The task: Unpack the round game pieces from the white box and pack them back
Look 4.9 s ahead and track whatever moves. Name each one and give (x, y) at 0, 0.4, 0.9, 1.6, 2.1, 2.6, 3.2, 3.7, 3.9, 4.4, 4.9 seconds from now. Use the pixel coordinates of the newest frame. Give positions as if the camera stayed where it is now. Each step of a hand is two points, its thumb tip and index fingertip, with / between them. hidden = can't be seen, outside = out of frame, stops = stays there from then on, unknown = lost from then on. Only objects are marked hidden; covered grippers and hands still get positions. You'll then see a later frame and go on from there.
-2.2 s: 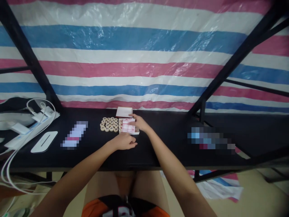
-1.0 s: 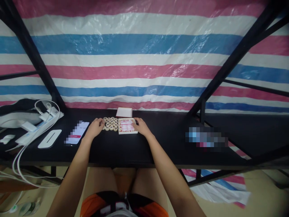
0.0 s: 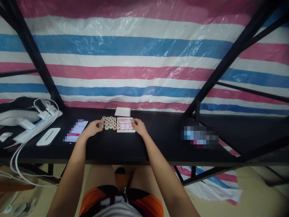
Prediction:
round wooden game piece: (101, 126) (119, 126) (118, 128) hidden hidden hidden hidden hidden hidden hidden hidden
round wooden game piece: (102, 124) (102, 124) (102, 124) (102, 124) (121, 124) hidden hidden hidden hidden hidden hidden
left hand: (102, 128)/(104, 125) (122, 128)/(121, 129) (120, 129)/(121, 130) (102, 127)/(103, 127) (123, 126)/(123, 127) (122, 129)/(126, 129) (119, 127)/(121, 126) (113, 128)/(114, 128) (112, 129)/(114, 128) (111, 128)/(111, 125) (109, 129)/(110, 125)

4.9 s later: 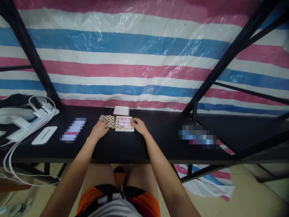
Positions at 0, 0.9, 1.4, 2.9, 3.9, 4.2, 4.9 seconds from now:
round wooden game piece: (106, 126) (125, 125) hidden hidden hidden hidden hidden
left hand: (107, 128)/(108, 124) (126, 127)/(126, 127) (118, 121)/(119, 121) (107, 122)/(106, 121) (112, 123)/(112, 123) (111, 124)/(111, 125) (110, 128)/(111, 126)

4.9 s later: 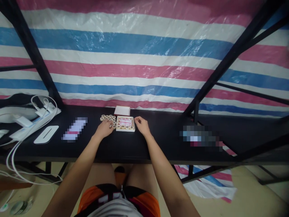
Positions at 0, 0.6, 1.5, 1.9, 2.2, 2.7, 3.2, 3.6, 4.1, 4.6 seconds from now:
round wooden game piece: (114, 126) hidden hidden (113, 126) (113, 126) (118, 123) (120, 124) hidden hidden hidden
left hand: (111, 127)/(112, 126) (117, 123)/(116, 120) (120, 124)/(120, 124) (112, 128)/(114, 127) (114, 128)/(114, 127) (120, 124)/(118, 124) (122, 125)/(118, 127) (115, 124)/(116, 123) (115, 126)/(116, 124) (113, 125)/(113, 123)
right hand: (136, 120)/(134, 120) (133, 123)/(132, 122) (133, 124)/(132, 123) (133, 123)/(132, 123) (133, 123)/(132, 123) (130, 121)/(128, 119) (124, 125)/(120, 123) (132, 122)/(131, 121) (130, 124)/(128, 125) (126, 125)/(122, 123)

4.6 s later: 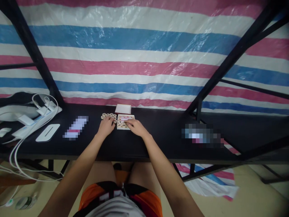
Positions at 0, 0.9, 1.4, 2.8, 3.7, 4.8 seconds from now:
left hand: (114, 123)/(114, 122) (112, 124)/(113, 123) (121, 123)/(122, 120) (109, 122)/(108, 117) (103, 121)/(103, 119) (125, 123)/(125, 119)
right hand: (128, 124)/(123, 122) (132, 120)/(129, 120) (128, 121)/(126, 120) (132, 121)/(129, 121) (132, 120)/(129, 121) (127, 121)/(125, 120)

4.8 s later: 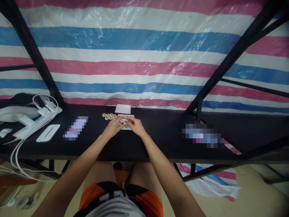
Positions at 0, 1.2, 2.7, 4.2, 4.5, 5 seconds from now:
left hand: (125, 123)/(125, 119) (109, 122)/(109, 117) (120, 121)/(121, 120) (120, 122)/(120, 121) (122, 122)/(122, 121) (119, 119)/(121, 119)
right hand: (126, 121)/(125, 120) (134, 120)/(132, 121) stops

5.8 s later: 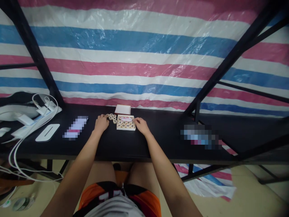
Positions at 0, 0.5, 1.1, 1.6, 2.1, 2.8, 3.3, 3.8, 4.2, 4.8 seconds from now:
round wooden game piece: (115, 121) (115, 121) (115, 121) (116, 120) (116, 120) (118, 120) (118, 121) (118, 121) (122, 120) (122, 120)
left hand: (107, 120)/(108, 116) (104, 121)/(106, 119) (112, 120)/(113, 118) (118, 121)/(119, 119) (118, 121)/(119, 119) (120, 122)/(120, 121) (120, 122)/(120, 121) (119, 122)/(120, 121) (124, 121)/(126, 119) (121, 121)/(123, 121)

